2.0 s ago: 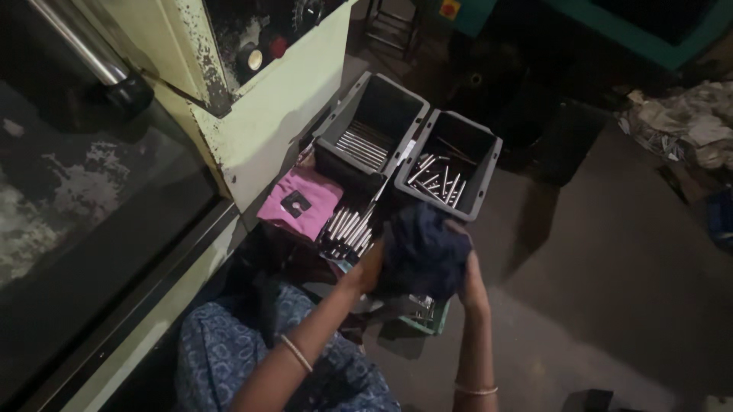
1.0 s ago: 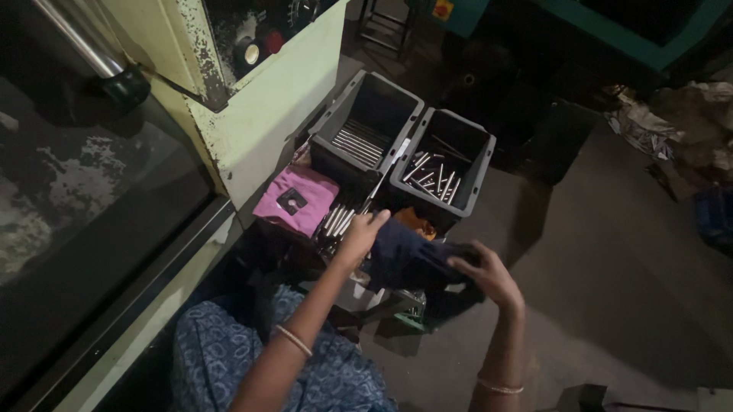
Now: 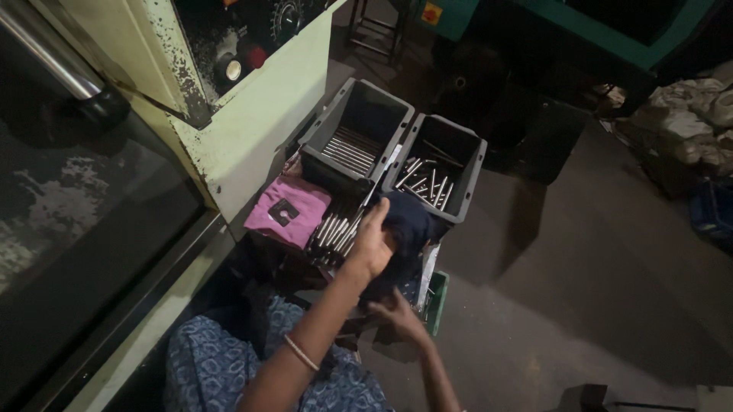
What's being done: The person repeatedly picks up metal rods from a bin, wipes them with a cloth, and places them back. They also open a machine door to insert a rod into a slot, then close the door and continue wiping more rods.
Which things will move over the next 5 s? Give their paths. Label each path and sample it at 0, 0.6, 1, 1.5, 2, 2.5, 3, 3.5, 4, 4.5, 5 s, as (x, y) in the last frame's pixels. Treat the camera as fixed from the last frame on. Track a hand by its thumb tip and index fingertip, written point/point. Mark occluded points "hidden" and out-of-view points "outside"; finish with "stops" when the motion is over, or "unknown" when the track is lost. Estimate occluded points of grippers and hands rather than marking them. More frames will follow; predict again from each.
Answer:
dark blue cloth: (409, 238) (416, 248) (404, 241) (406, 245) (410, 247) (413, 258) (428, 276) (389, 257) (381, 279) (367, 301) (364, 279)
shiny metal rod: hidden hidden hidden hidden (439, 192) (402, 239) (432, 242) (408, 249) (384, 257) (365, 233) hidden
left hand: (384, 199)/(398, 198) (428, 254)/(420, 272) (410, 224)/(404, 240) (402, 225)/(396, 241) (395, 221)/(405, 227) (409, 232)/(405, 240) (407, 250)/(409, 249) (403, 258)/(392, 267) (351, 244)/(364, 249) (367, 290)/(381, 289) (375, 294)/(381, 288)
right hand: (381, 299)/(382, 285) (510, 160)/(518, 160) (443, 142)/(448, 146) (422, 150)/(432, 163) (446, 227)/(447, 221) (402, 279)/(410, 274) (473, 236)/(461, 229) (422, 227)/(424, 219) (423, 256)/(414, 255) (385, 256)/(381, 256) (371, 249)/(374, 246)

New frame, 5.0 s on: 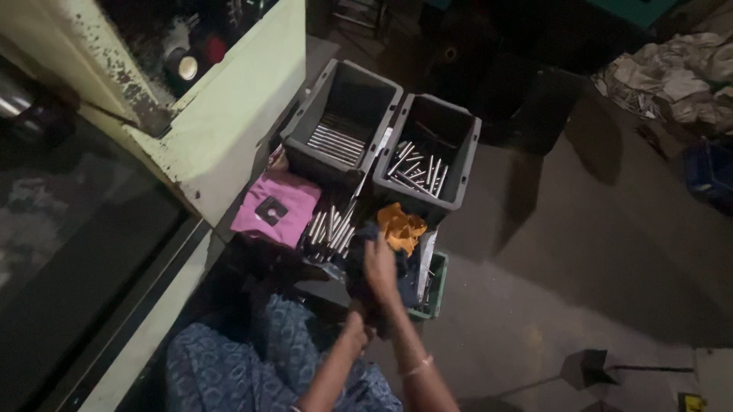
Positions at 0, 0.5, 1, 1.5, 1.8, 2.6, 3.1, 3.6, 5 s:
dark blue cloth: (364, 269) (378, 290) (419, 276) (418, 251) (419, 255) (417, 260) (419, 257) (426, 249) (395, 254)
shiny metal rod: hidden hidden hidden hidden hidden hidden (431, 163) (441, 159) (424, 237)
orange rag: (401, 227) (404, 232) (413, 235) stops
left hand: (377, 284)/(382, 277) (408, 289)/(408, 279) (415, 281)/(411, 272) (412, 256)/(413, 249) (413, 259)/(415, 255) (420, 261)/(424, 258) (416, 260)/(420, 260) (401, 261)/(413, 256) (398, 271)/(393, 255)
right hand: (369, 237)/(372, 234) (394, 250)/(398, 239) (468, 230)/(484, 218) (435, 154)/(436, 156) (423, 173)/(425, 175) (429, 164)/(434, 162) (425, 169)/(430, 166) (450, 179)/(451, 181) (430, 241)/(420, 229)

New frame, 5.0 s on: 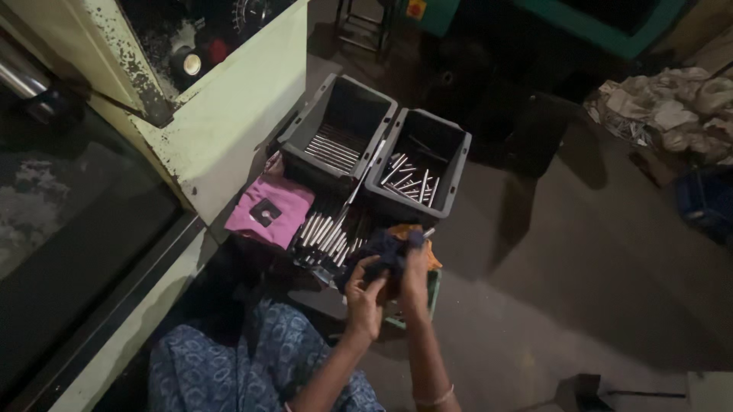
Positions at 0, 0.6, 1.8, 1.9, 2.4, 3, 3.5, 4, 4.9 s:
dark blue cloth: (384, 259) (389, 283) (356, 341) (363, 340) (387, 318) (423, 263) (429, 261) (397, 278) (404, 275)
shiny metal rod: (412, 243) (404, 254) (317, 256) (321, 224) (335, 229) hidden hidden hidden hidden
left hand: (385, 275)/(381, 259) (381, 293)/(383, 282) (320, 235)/(322, 229) (331, 222)/(329, 211) (360, 224)/(357, 212) (355, 288)/(366, 262) (389, 319)/(391, 294) (372, 307)/(370, 289) (365, 346)/(367, 311)
right hand: (418, 247)/(409, 236) (441, 230)/(409, 220) (358, 315)/(362, 297) (369, 309)/(377, 291) (403, 288)/(409, 273) (542, 257)/(554, 258) (483, 163)/(481, 163) (384, 173)/(387, 175) (441, 158)/(431, 171)

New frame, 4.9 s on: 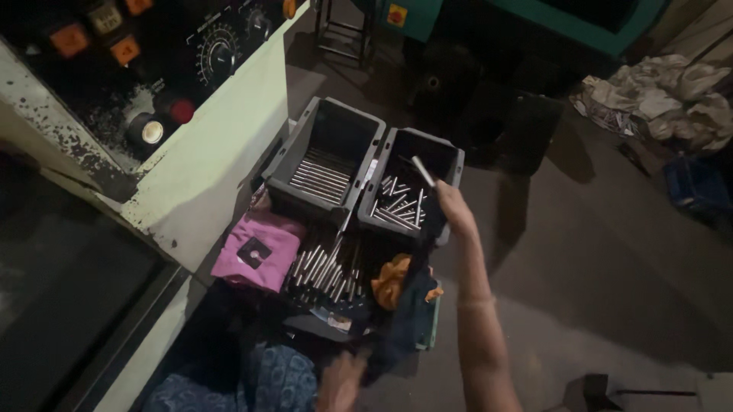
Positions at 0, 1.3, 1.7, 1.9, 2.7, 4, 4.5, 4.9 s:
dark blue cloth: (407, 303) (393, 335) (376, 330) (376, 350) (303, 338) (384, 305) (388, 308) (386, 313)
shiny metal rod: (426, 175) (389, 275) (387, 299) (385, 314) (343, 262) hidden hidden hidden
left hand: (371, 381)/(371, 342) (364, 322)/(368, 309) (378, 350)/(377, 323) (352, 338)/(348, 323) (285, 319)/(291, 306) (389, 326)/(381, 304) (392, 331)/(376, 308) (372, 346)/(370, 316)
right hand: (436, 177)/(426, 191) (433, 283)/(413, 266) (412, 274)/(412, 257) (403, 280)/(392, 281) (344, 274)/(338, 274) (412, 192)/(416, 193) (405, 196)/(413, 197) (401, 206)/(406, 203)

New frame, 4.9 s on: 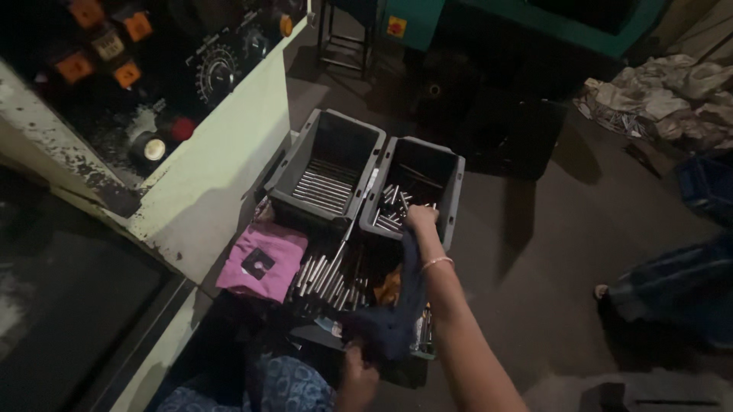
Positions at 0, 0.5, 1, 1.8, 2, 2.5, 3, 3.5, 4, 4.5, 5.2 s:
dark blue cloth: (392, 320) (348, 284) (265, 315) (335, 331) (347, 331) (372, 354) (412, 216) stops
shiny metal rod: hidden (383, 204) (276, 337) (338, 285) (345, 272) (325, 332) (232, 315) (299, 293) (288, 290) (251, 293) (56, 348)
gray sliding machine door with steel handle: (48, 286) (48, 286) (48, 286) (48, 286) (48, 286) (48, 286) (48, 286) (48, 286) outside outside outside
left hand: (379, 355)/(376, 324) (349, 308)/(333, 277) (236, 292)/(233, 282) (324, 327)/(315, 318) (319, 328)/(312, 314) (333, 326)/(337, 320) (205, 309)/(225, 279) (296, 297)/(274, 262) (6, 88)/outside (18, 102)/outside outside
right hand: (406, 213)/(411, 210) (396, 231)/(389, 229) (282, 347)/(282, 344) (342, 241)/(334, 249) (375, 236)/(352, 253) (367, 327)/(374, 297) (411, 221)/(417, 188) (314, 306)/(305, 280) (295, 256)/(286, 272) (249, 275)/(220, 276) (38, 323)/outside

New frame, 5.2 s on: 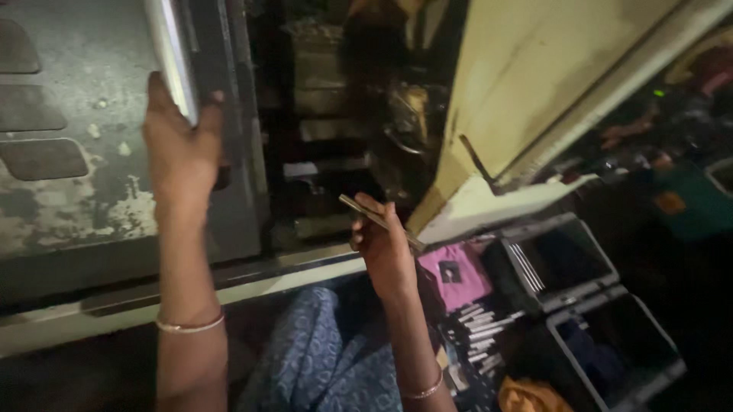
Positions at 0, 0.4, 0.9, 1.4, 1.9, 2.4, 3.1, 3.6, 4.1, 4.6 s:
shiny metal rod: (380, 222) (275, 168) (190, 113) (219, 105) (195, 101) (172, 98) (168, 102) (165, 99) (160, 91) (160, 91)
shiny metal rod: hidden (145, 84) (162, 95) (205, 94) (190, 122) (209, 109) (216, 109) (212, 107) (235, 165) (538, 218)
gray sliding machine door with steel handle: (103, 154) outside outside outside outside outside outside outside outside (91, 182)
left hand: (217, 100)/(164, 74) (9, 113)/outside (8, 116)/outside (8, 125)/outside (14, 134)/outside (8, 134)/outside outside outside (1, 142)/outside (76, 159)/(73, 160)
right hand: (394, 205)/(358, 198) (298, 144)/(264, 157) (179, 87)/(173, 103) (239, 76)/(217, 85) (199, 80)/(191, 95) (199, 104)/(204, 103) (197, 109)/(204, 107) (193, 103)/(201, 100) (222, 153)/(228, 155) (513, 203)/(519, 195)

